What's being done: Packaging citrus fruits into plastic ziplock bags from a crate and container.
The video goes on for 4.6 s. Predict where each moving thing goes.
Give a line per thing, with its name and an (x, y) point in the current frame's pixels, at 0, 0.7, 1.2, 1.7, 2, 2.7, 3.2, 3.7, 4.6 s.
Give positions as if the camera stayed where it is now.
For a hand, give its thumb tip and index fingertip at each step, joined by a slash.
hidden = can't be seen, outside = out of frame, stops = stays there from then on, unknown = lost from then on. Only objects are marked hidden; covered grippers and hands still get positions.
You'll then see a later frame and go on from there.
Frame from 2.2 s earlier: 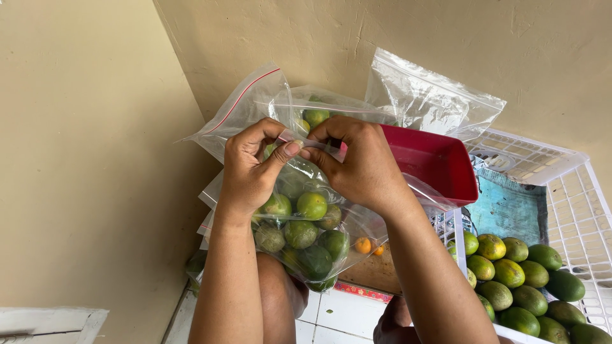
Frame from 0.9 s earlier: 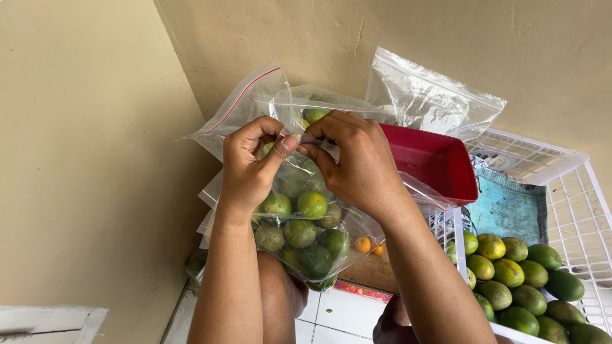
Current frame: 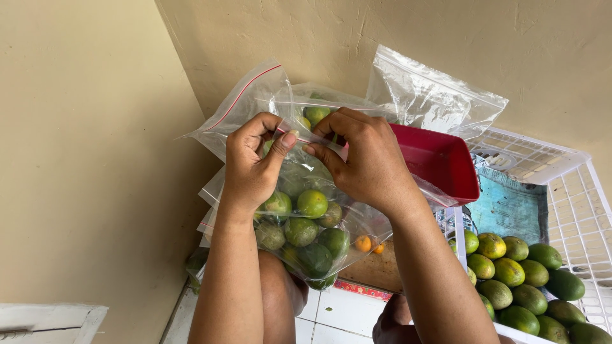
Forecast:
left hand: (293, 130)/(290, 137) (306, 137)/(300, 140) (305, 139)/(298, 142) (291, 131)/(286, 136) (300, 133)/(293, 138) (303, 135)/(294, 141) (308, 136)/(301, 142) (307, 137)/(300, 142) (297, 131)/(297, 137)
right hand: (309, 145)/(314, 141) (312, 150)/(315, 149) (311, 152)/(313, 150) (312, 145)/(313, 145) (310, 143)/(311, 145) (310, 146)/(310, 147) (312, 146)/(311, 144) (315, 150)/(317, 148) (322, 151)/(321, 150)

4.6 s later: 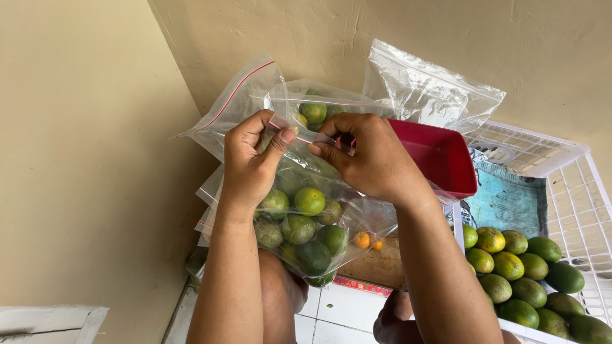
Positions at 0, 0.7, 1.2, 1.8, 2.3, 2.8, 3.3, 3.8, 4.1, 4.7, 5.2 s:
clear ziplock bag of green citrus: (300, 206) (301, 206) (302, 206) (305, 206) (312, 205) (307, 207) (308, 207) (313, 209) stops
left hand: (292, 128)/(292, 134) (309, 135)/(305, 140) (305, 132)/(301, 135) (314, 130)/(302, 110) (292, 138)/(297, 136) (296, 140)/(302, 150) (298, 137)/(298, 150) (295, 145)/(311, 155) (312, 148)/(315, 155) (314, 155)/(326, 162) (328, 158)/(327, 164)
right hand: (317, 149)/(317, 147) (316, 143)/(314, 144) (317, 145)/(317, 143) (319, 144)/(322, 145) (311, 150)/(322, 148) (322, 155)/(331, 149) (336, 148)/(341, 151) (347, 155)/(352, 153) (347, 161)/(357, 163) (350, 170)/(369, 168) (356, 166)/(361, 166)

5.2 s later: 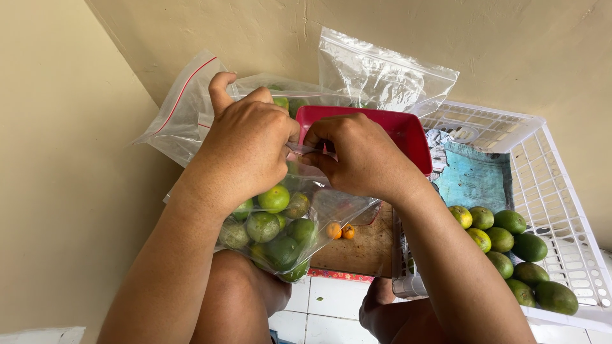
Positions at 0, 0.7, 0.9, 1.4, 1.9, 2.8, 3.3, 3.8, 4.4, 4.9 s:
clear ziplock bag of green citrus: (271, 204) (274, 204) (274, 206) (276, 207) (279, 208) (284, 207) (283, 207) (279, 205) (276, 204) (271, 202)
left hand: (280, 152)/(278, 159) (283, 153)/(286, 159) (286, 150)/(294, 158) (293, 149)/(302, 155) (289, 151)/(300, 161) (300, 159)/(313, 168) (304, 157)/(318, 169) (312, 162)/(323, 173) (328, 158)/(330, 171) (317, 160)/(338, 167)
right hand: (309, 158)/(314, 158) (325, 160)/(329, 159) (325, 157)/(334, 157) (331, 156)/(338, 157) (341, 161)/(338, 159) (352, 170)/(346, 160) (360, 168)/(357, 165) (364, 175)/(360, 166) (366, 171)/(365, 166) (375, 170)/(374, 165)

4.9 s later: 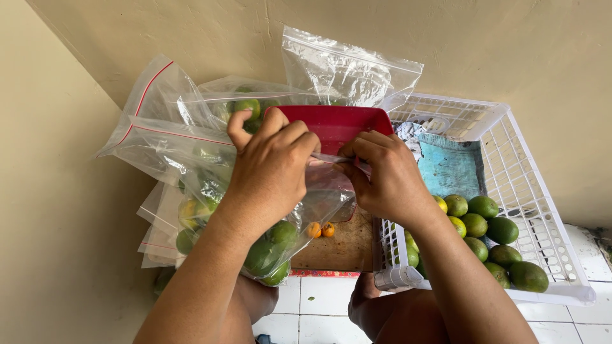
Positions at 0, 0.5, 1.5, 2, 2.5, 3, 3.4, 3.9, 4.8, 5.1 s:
left hand: (282, 160)/(303, 166) (293, 155)/(307, 165) (302, 161)/(319, 171) (323, 157)/(322, 172) (315, 156)/(322, 168) (308, 154)/(316, 157) (263, 138)/(269, 151) (176, 124)/(141, 112) (206, 145)/(206, 168) (204, 144)/(203, 171)
right hand: (343, 166)/(341, 161) (343, 167)/(340, 162) (349, 166)/(350, 166) (356, 169)/(353, 165) (367, 170)/(364, 167) (364, 163)/(361, 165) (335, 175)/(345, 159) (323, 181)/(333, 188) (299, 225)/(302, 226) (305, 214)/(286, 205)

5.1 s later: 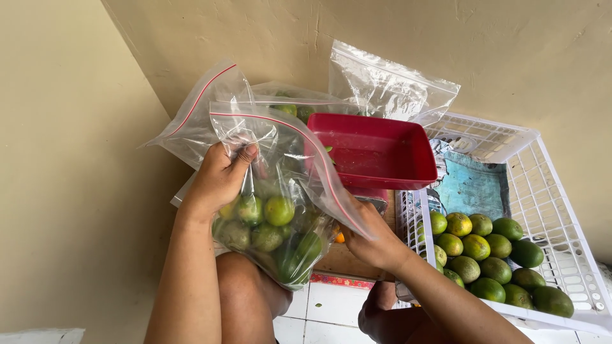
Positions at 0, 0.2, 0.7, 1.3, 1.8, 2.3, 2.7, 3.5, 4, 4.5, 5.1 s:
clear ziplock bag of green citrus: (274, 205) (278, 206) (345, 224) (482, 195) (566, 151) (488, 153) (465, 145) (458, 146) stops
yellow-green citrus fruit: (458, 225) (458, 225) (458, 225) (458, 225) (458, 225) (458, 225) (458, 225) (458, 225) (462, 222) (446, 204) hidden
left hand: (255, 142)/(250, 167) (260, 147)/(249, 177) (321, 178)/(314, 206) (566, 120)/(557, 128) (589, 106)/outside (495, 103)/(496, 96) (486, 150)/(461, 128) (456, 171)/(456, 169) (456, 222)/(446, 209) (433, 203)/(431, 181) (444, 215)/(453, 201)
right hand: (341, 217)/(323, 207) (336, 220)/(327, 237) (389, 202)/(383, 229) outside/(602, 165) outside (554, 122)/(535, 129) (490, 156)/(513, 146) (456, 181)/(476, 139) (453, 238)/(464, 218) (467, 213)/(456, 209) (455, 234)/(462, 212)

